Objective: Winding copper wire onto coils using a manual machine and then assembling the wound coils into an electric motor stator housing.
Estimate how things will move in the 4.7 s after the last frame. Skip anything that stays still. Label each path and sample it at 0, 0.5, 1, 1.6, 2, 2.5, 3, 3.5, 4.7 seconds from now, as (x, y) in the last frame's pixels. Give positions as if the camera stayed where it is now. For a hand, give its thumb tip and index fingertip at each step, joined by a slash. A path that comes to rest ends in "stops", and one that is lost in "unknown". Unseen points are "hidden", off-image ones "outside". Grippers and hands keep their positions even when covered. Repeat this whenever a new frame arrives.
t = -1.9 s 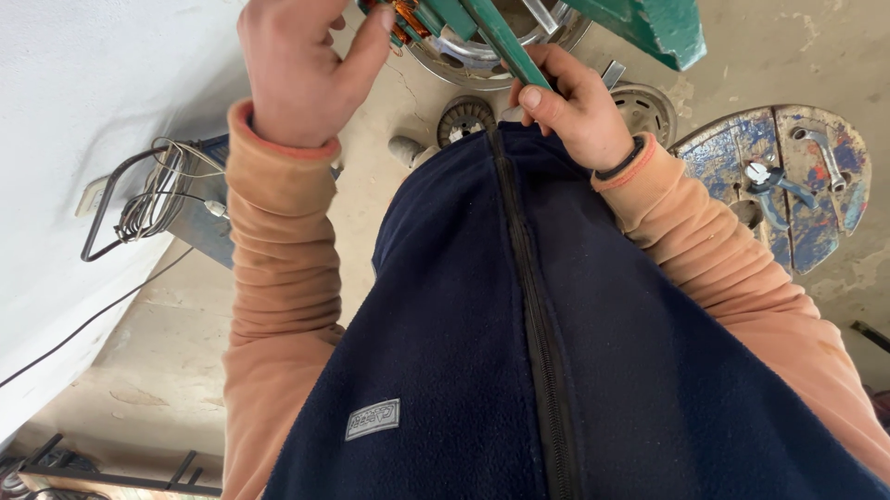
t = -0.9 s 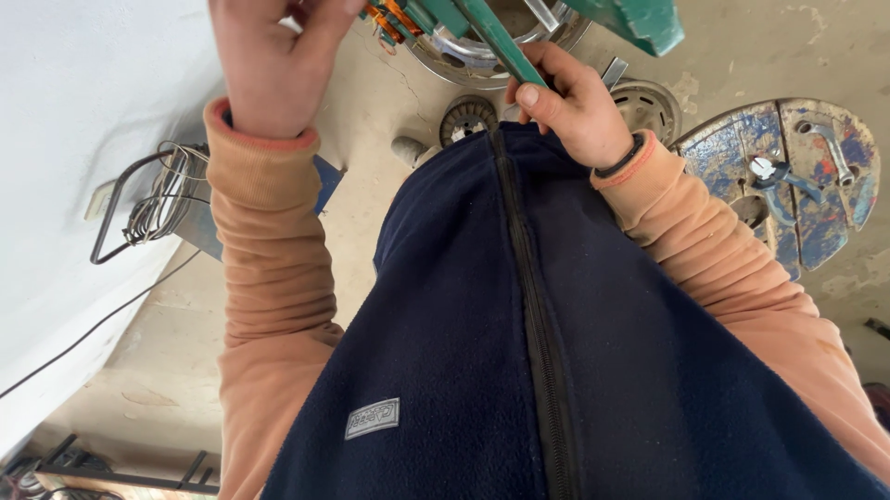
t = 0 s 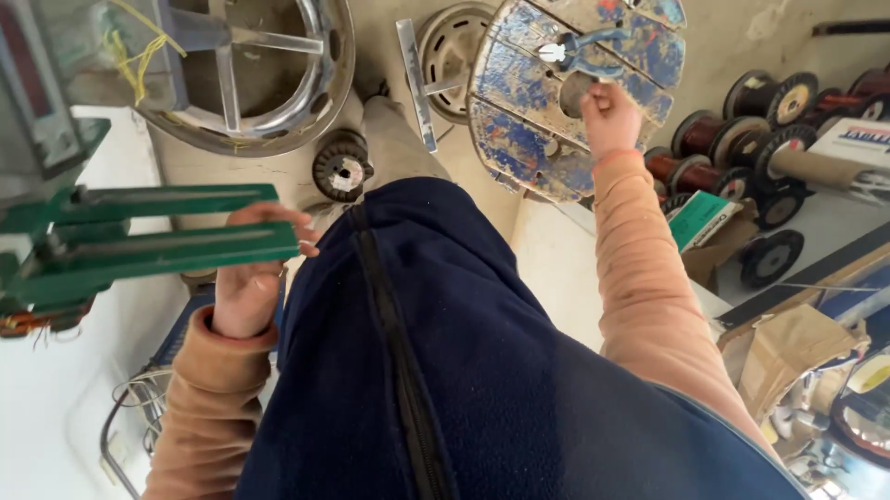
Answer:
green coil winding jig: (97, 247) (96, 222) (84, 255) (165, 184) (166, 173) (166, 170) (162, 170) (81, 247) (159, 170)
bundle of copper wire coils: (31, 324) (18, 280) (5, 310) (115, 265) (125, 254) (133, 251) (140, 249) (50, 300) (147, 246)
curved steel ring wrench: (545, 12) outside outside (49, 156) (35, 164) (33, 235) (44, 219) outside (53, 201)
left hand: (266, 281)/(276, 205) (286, 246)/(287, 209) (303, 248)/(300, 206) (247, 182)/(187, 174) (238, 175)/(190, 174) (226, 158)/(187, 152) (210, 146)/(195, 159) (207, 231)/(208, 212) (235, 151)/(218, 164)
right hand: (585, 96)/(592, 90) (582, 0)/outside outside (156, 121)/(122, 111) (138, 130)/(101, 106) (141, 181)/(95, 164) (147, 170)/(99, 148) (62, 150)/(79, 154) (138, 169)/(153, 168)

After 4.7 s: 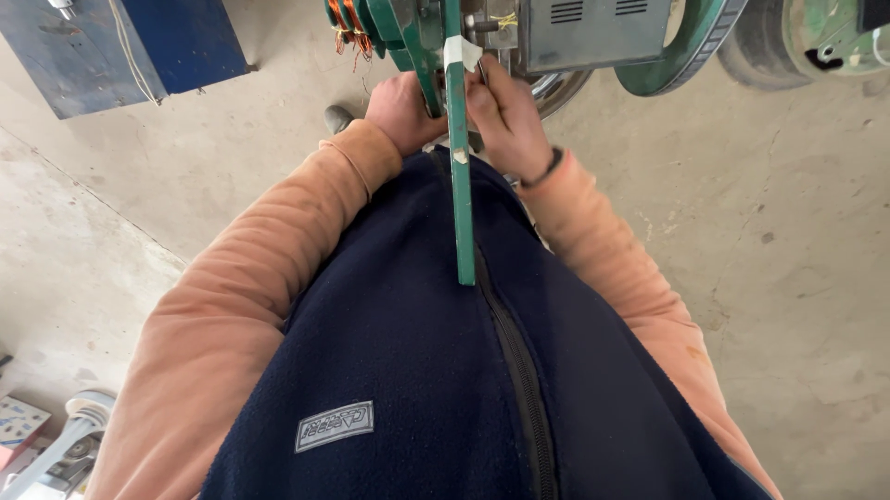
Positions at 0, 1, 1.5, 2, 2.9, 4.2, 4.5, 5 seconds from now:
green coil winding jig: (431, 42) (409, 55) (385, 67) (362, 37) outside outside stops
bundle of copper wire coils: (349, 25) (367, 15) hidden hidden (367, 28) outside outside outside
curved steel ring wrench: (483, 72) (459, 87) (448, 94) (444, 99) (326, 150) (248, 49) (221, 28) (207, 9)
left hand: (462, 113)/(443, 92) (455, 120)/(432, 73) unknown
right hand: (475, 83)/(465, 80) (410, 125)/(433, 60) (405, 122)/(417, 80) (403, 118)/(415, 85) (337, 129)/(356, 115) (266, 53)/outside (243, 26)/outside (239, 2)/outside

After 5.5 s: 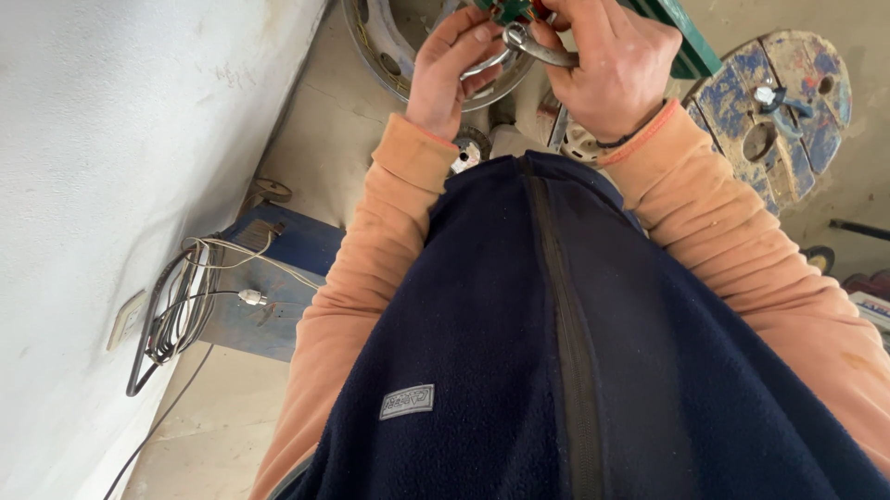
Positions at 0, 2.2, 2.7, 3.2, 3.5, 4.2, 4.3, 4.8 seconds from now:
bundle of copper wire coils: (534, 10) (533, 28) (541, 26) (538, 26) (526, 29) (498, 42) (495, 44) (483, 36)
curved steel ring wrench: (544, 51) (543, 66) (534, 58) (534, 57) (533, 67) (571, 52) (569, 47) (563, 51)
right hand: (554, 25)/(554, 4) (542, 52)/(551, 21) (544, 35)/(549, 22) (548, 35)/(551, 26) (543, 43)/(545, 24) (569, 20)/(584, 21) (572, 20)/(580, 19) (573, 28)/(576, 34)

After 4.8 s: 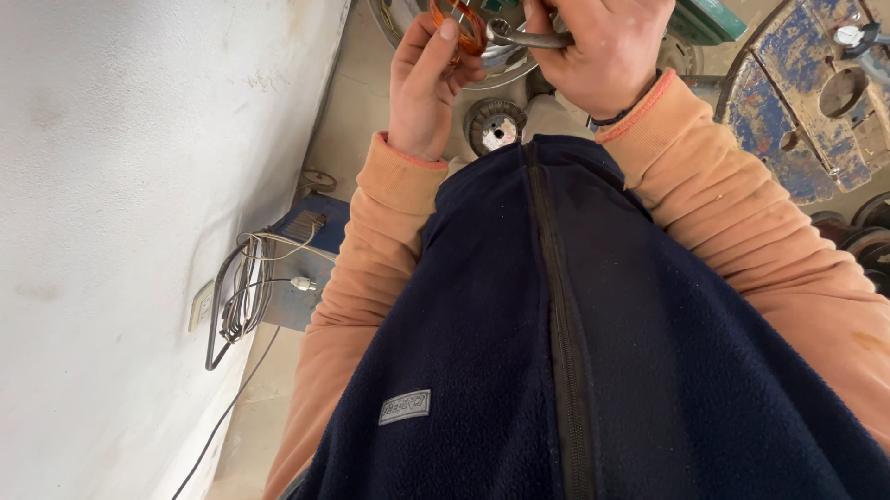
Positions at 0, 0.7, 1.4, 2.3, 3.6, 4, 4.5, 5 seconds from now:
bundle of copper wire coils: (460, 25) (474, 16) (472, 24) (467, 40) (533, 244) (800, 322) (856, 384) outside
curved steel ring wrench: (533, 37) (525, 56) (518, 70) (537, 89) (605, 306) outside outside outside
left hand: (445, 30)/(456, 28) (462, 33)/(472, 21) (460, 53)/(467, 25) (456, 82)/(455, 35) (529, 296)/(525, 247) (770, 358)/(792, 308) (828, 402)/(860, 378) (877, 369)/outside
right hand: (543, 10)/(542, 19) (526, 24)/(527, 3) (510, 40)/(521, 26) (504, 81)/(506, 40) (552, 298)/(539, 254) (805, 366)/(798, 345) (865, 475)/(875, 476) (883, 469)/outside

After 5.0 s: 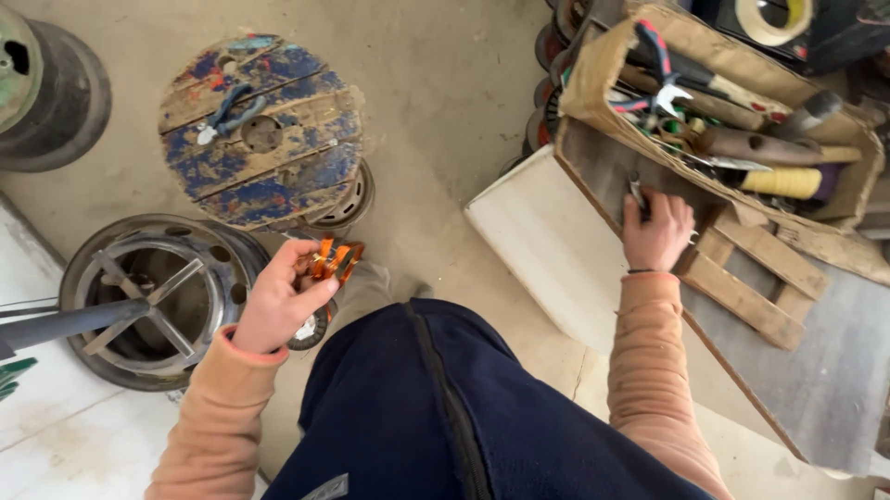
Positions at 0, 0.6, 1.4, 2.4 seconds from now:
bundle of copper wire coils: (331, 260) (232, 202) (195, 152) (269, 136)
curved steel ring wrench: (640, 199) (535, 165) hidden hidden
blue-handled cutting pliers: (228, 117) (228, 117) (298, 89) (617, 185)
left hand: (332, 284)/(327, 254) (236, 226)/(232, 207) (212, 169)/(201, 160) (258, 159)/(269, 139)
right hand: (629, 200)/(644, 195) (336, 131)/(334, 121) (304, 89)/(301, 56) (588, 198)/(624, 175)

